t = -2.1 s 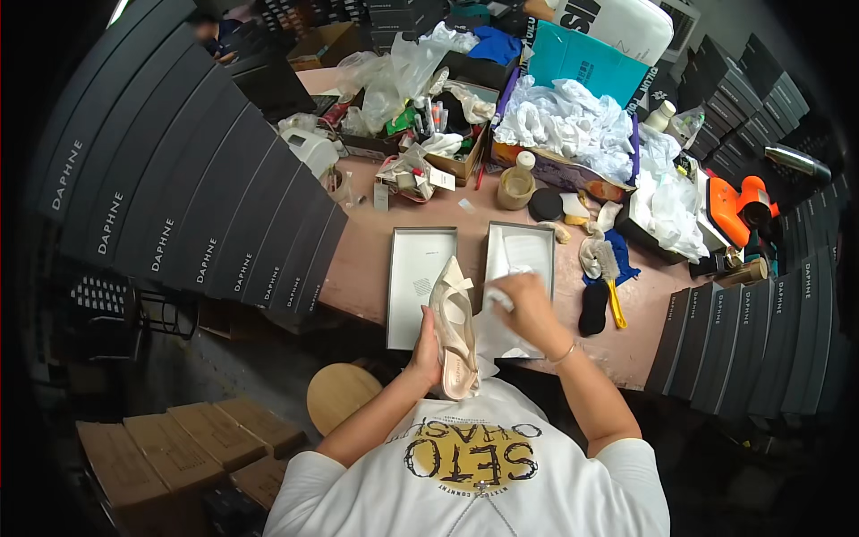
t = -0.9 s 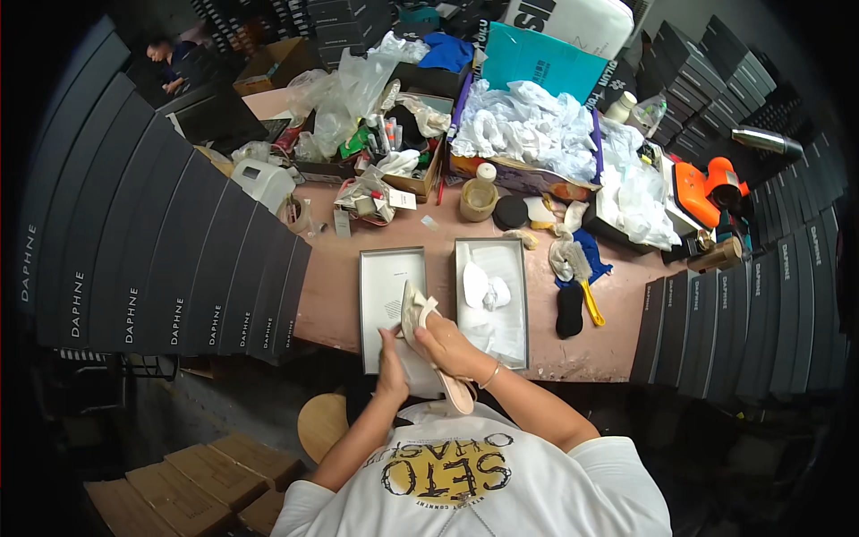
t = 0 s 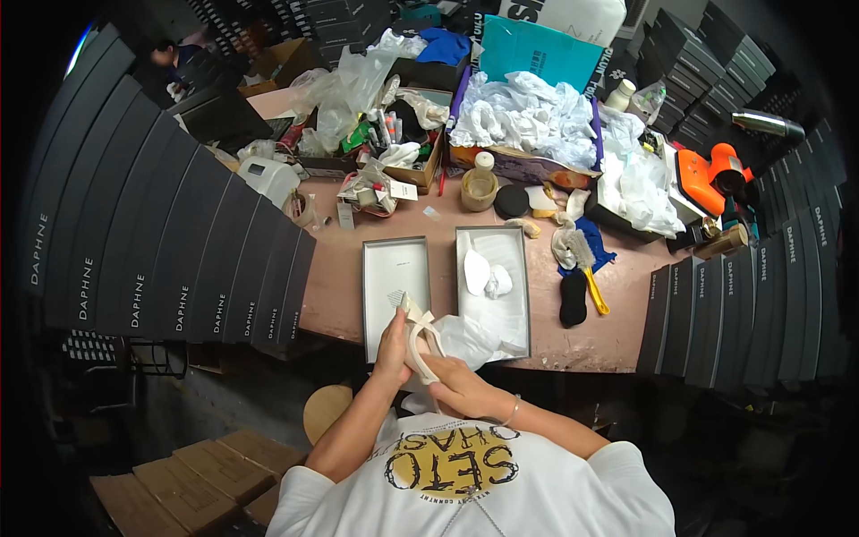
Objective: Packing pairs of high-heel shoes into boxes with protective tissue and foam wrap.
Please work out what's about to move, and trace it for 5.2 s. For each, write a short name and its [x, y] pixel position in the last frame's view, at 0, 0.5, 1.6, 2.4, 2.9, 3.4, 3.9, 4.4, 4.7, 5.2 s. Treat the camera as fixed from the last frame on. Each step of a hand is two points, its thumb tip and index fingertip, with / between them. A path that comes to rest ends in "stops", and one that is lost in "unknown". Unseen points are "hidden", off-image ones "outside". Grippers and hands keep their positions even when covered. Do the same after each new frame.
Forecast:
cream high-heel shoe: [424, 349] [388, 320] [408, 324] [432, 332] [434, 342] [426, 339] [422, 337] [423, 322] [357, 309] [362, 304]
translucent white shoe bag: [463, 341] [468, 328] [479, 339] [512, 335] [516, 344] [509, 342] [490, 385] [471, 360] [443, 332] [448, 319]
white foam wrap sheet: [494, 295] [494, 295] [494, 295] [494, 295] [494, 295] [494, 295] [494, 295] [494, 295] [494, 295] [476, 263]
crumpled tissue wad: [499, 281] hidden [494, 263] [440, 320] [437, 323] [433, 319] [429, 315] [426, 311] [418, 302] [406, 287]
white toe insert card: [475, 271] [477, 270] [430, 319] hidden hidden hidden hidden hidden hidden hidden
left hand: [398, 308]/[423, 309] [393, 320]/[426, 314] [404, 323]/[442, 324] [411, 330]/[445, 323] [408, 335]/[446, 330] [405, 332]/[445, 331] [408, 334]/[449, 334] [434, 332]/[445, 328] [387, 303]/[426, 298] [398, 309]/[416, 299]
right hand: [429, 388]/[419, 366] [491, 261]/[486, 242] [486, 282]/[488, 264] [452, 335]/[445, 324] [448, 340]/[438, 325] [437, 337]/[428, 325] [443, 341]/[435, 332] [426, 315]/[431, 266] [515, 314]/[515, 271] [519, 320]/[517, 297]

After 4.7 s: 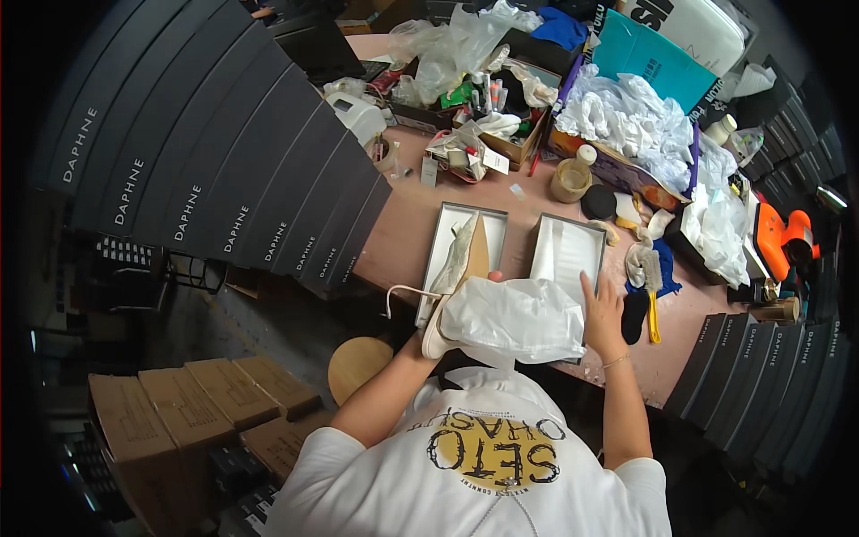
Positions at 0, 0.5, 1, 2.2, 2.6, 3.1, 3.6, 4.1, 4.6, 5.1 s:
cream high-heel shoe: [456, 279] [460, 279] [470, 253] stops
cream high-heel shoe: hidden hidden hidden [638, 271] [698, 251] [547, 274] [554, 281] [552, 291] [557, 269] [504, 273]
translucent white shoe bag: [514, 320] [521, 307] [448, 284] stops
translucent white shoe bag: hidden hidden hidden [617, 299] [692, 262] [551, 283] [556, 291] [551, 298] [556, 276] [527, 283]
white foam wrap sheet: [568, 258] [565, 258] [611, 280] [575, 248] [592, 282] [565, 287] [547, 283] [560, 293] [548, 287] [548, 287]
crumpled tissue wad: [483, 279] [476, 261] [468, 244] stops
left hand: [456, 273]/[496, 278] [464, 281]/[483, 275] [557, 344]/[574, 309] [531, 326]/[560, 285] [526, 307]/[528, 276] [511, 314]/[502, 294] [545, 279]/[531, 257] [544, 274]/[542, 276] [538, 287]/[509, 241] [443, 224]/[475, 220]
right hand: [574, 316]/[586, 273] [575, 323]/[580, 299] [613, 328]/[606, 329] [621, 298]/[621, 287] [684, 297]/[691, 287] [539, 306]/[547, 290] [602, 305]/[608, 303] [582, 302]/[594, 289] [536, 301]/[546, 287] [577, 316]/[575, 301]

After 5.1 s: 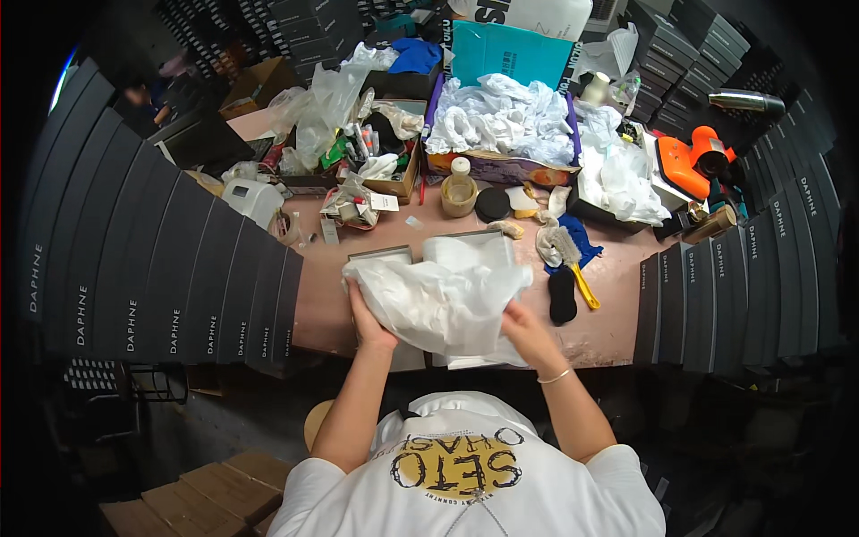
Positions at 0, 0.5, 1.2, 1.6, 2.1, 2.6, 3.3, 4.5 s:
cream high-heel shoe: [419, 302] [403, 312] [420, 316] [422, 289] [512, 280] [437, 354] [425, 360] [409, 347]
translucent white shoe bag: [440, 303] [416, 316] [429, 325] [433, 304] [449, 298] [470, 291] stops
crumpled tissue wad: hidden hidden hidden hidden hidden [439, 325] [475, 282] [475, 282]
left hand: [346, 277]/[377, 263] [339, 287]/[363, 271] [358, 290]/[385, 275] [375, 257]/[382, 245] [482, 281]/[495, 272] [410, 332]/[444, 328] [394, 344]/[428, 339] [372, 307]/[400, 305]
right hand: [498, 316]/[492, 303] [471, 349]/[467, 346] [462, 355]/[457, 328] [566, 345]/[563, 322] [520, 336]/[528, 312] [438, 342]/[442, 328] [430, 350]/[432, 344] [383, 351]/[389, 345]

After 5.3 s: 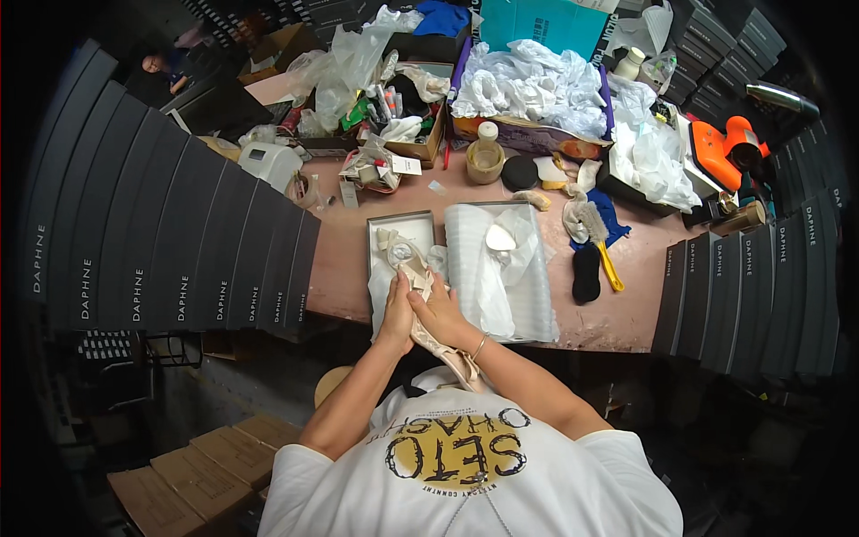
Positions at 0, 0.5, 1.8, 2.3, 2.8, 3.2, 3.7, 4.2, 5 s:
cream high-heel shoe: [399, 251] [399, 251] [399, 251] [399, 251] [399, 251] [399, 251] [399, 251] [413, 232] [445, 311]
cream high-heel shoe: [435, 330] [443, 310] [442, 312] [446, 316] [444, 320] [433, 293] [520, 312] [538, 269] [493, 306]
crumpled tissue wad: [499, 254] [499, 254] [512, 243] [453, 299] [445, 293] [433, 266] hidden hidden hidden
white toe insert card: [499, 238] [499, 238] [442, 293] hidden hidden hidden hidden hidden hidden
left hand: [403, 273]/[426, 269] [440, 318]/[434, 305] [437, 318]/[445, 312] [447, 326]/[447, 314] [445, 321]/[448, 318] [408, 290]/[445, 296] [407, 294]/[413, 269] [414, 250]/[418, 228] [449, 310]/[465, 301]
right hand: [409, 299]/[414, 277] [463, 326]/[457, 317] [504, 253]/[505, 236] [460, 314]/[456, 300] [443, 298]/[448, 263] [486, 292]/[485, 252] [512, 325]/[505, 297] [534, 279]/[532, 265] [507, 276]/[478, 282]

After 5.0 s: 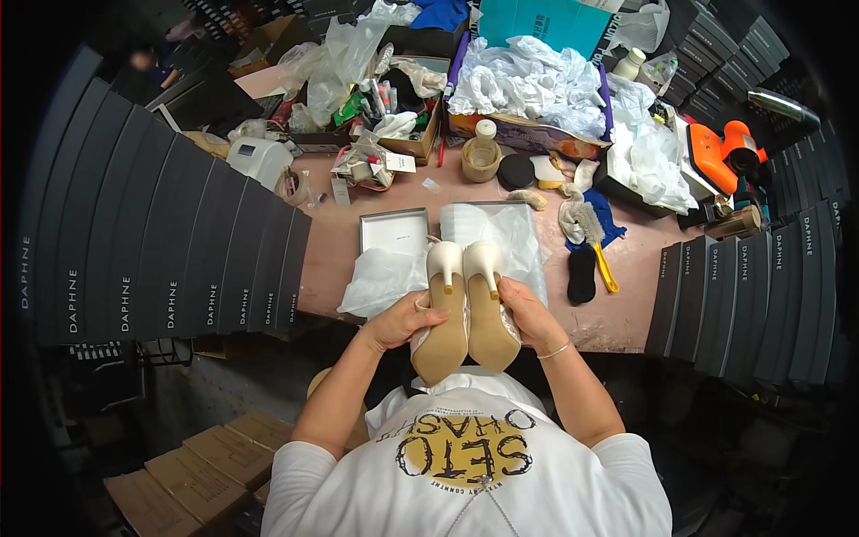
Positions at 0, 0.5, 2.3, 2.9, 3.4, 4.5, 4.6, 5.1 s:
cream high-heel shoe: [442, 315] [444, 296] [405, 261] stops
cream high-heel shoe: [490, 309] [489, 300] [533, 301] [574, 291] [556, 328] [518, 256] [521, 263] [521, 269]
translucent white shoe bag: [497, 239] [497, 239] [488, 258] [494, 219] [519, 251] [513, 250] [524, 267] [534, 284]
left hand: [445, 314]/[461, 302] [445, 334]/[449, 318] [463, 258]/[467, 236] [439, 151]/[427, 179] [507, 280]/[538, 251] [510, 338]/[534, 320] [516, 349]/[539, 334] [532, 383]/[555, 375]
right hand: [504, 278]/[474, 284] [501, 310]/[481, 307] [541, 351]/[537, 320] [600, 333]/[572, 299] [590, 366]/[557, 328] [540, 281]/[526, 266] [543, 279]/[524, 263] [546, 258]/[520, 241]

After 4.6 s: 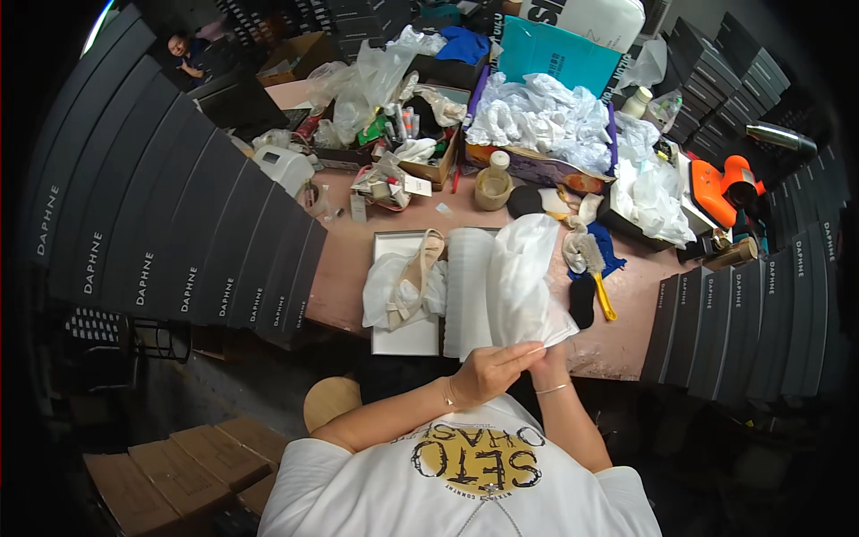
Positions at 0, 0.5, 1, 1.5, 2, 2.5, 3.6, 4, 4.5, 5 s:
cream high-heel shoe: [416, 278] [416, 278] [416, 278] [416, 278] [416, 278] [416, 278] [416, 278] [412, 283] [518, 238] [434, 306]
cream high-heel shoe: [525, 285] [524, 290] [487, 286] [539, 285] [493, 285] hidden hidden hidden hidden hidden
translucent white shoe bag: [389, 287] [389, 287] [389, 287] [389, 287] [389, 287] [389, 287] [389, 287] [389, 287] [396, 286] [370, 280]
translucent white shoe bag: [528, 285] [532, 300] [498, 305] [523, 294] [491, 289] hidden hidden hidden hidden hidden
white foam wrap sheet: [472, 291] [472, 291] [472, 291] [472, 291] [467, 287] [524, 283] [507, 290] [498, 293] stops
left hand: [515, 364]/[538, 349] [529, 397]/[552, 388] [450, 297]/[463, 293] [496, 354]/[489, 327] [471, 340]/[468, 340] [533, 364]/[537, 346] [486, 327]/[490, 321] [446, 344]/[440, 330] [425, 301]/[421, 298] [350, 281]/[348, 270]
right hand: [545, 301]/[527, 285] [548, 280]/[525, 264] [494, 298]/[497, 270] [521, 299]/[522, 278] [492, 319]/[502, 294] [517, 322]/[520, 309] [545, 290]/[549, 280] [424, 267]/[413, 261] [526, 282]/[515, 265] [466, 326]/[442, 327]

